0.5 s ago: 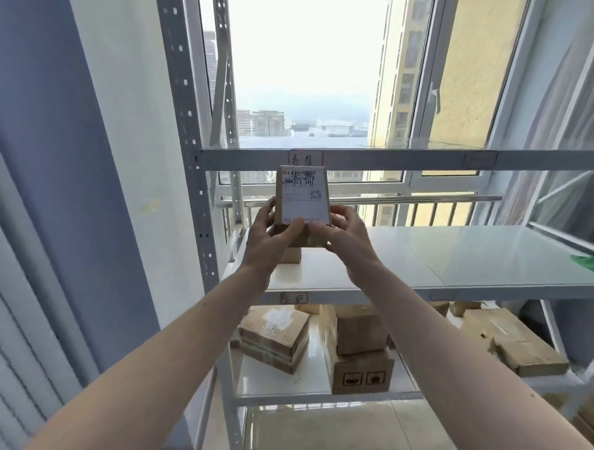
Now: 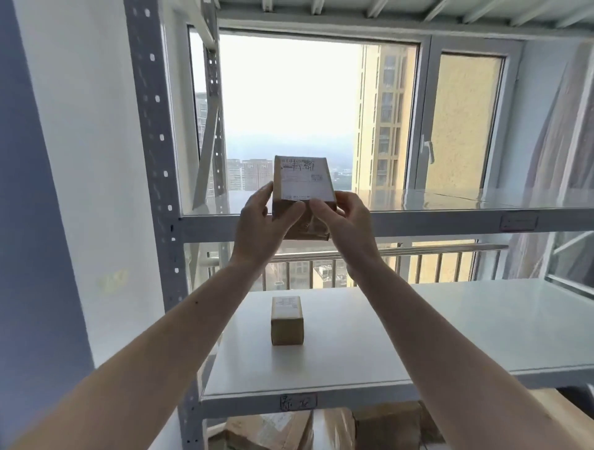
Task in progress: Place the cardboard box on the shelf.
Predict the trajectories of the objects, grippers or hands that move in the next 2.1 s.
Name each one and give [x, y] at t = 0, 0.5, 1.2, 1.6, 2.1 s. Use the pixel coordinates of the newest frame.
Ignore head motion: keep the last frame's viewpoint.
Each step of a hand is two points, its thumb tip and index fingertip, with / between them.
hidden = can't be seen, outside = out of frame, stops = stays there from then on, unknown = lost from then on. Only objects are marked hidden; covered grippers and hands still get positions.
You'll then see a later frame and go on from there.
small cardboard box with white label: [303, 196] [288, 183] [289, 189] [285, 187] [283, 185]
left hand: [305, 199]/[288, 182] [288, 181]/[281, 172] [284, 204]/[276, 197] [280, 199]/[270, 191] [277, 195]/[267, 192]
right hand: [312, 200]/[324, 194] [296, 180]/[297, 180] [297, 197]/[303, 195] [293, 195]/[306, 194] [292, 189]/[300, 186]

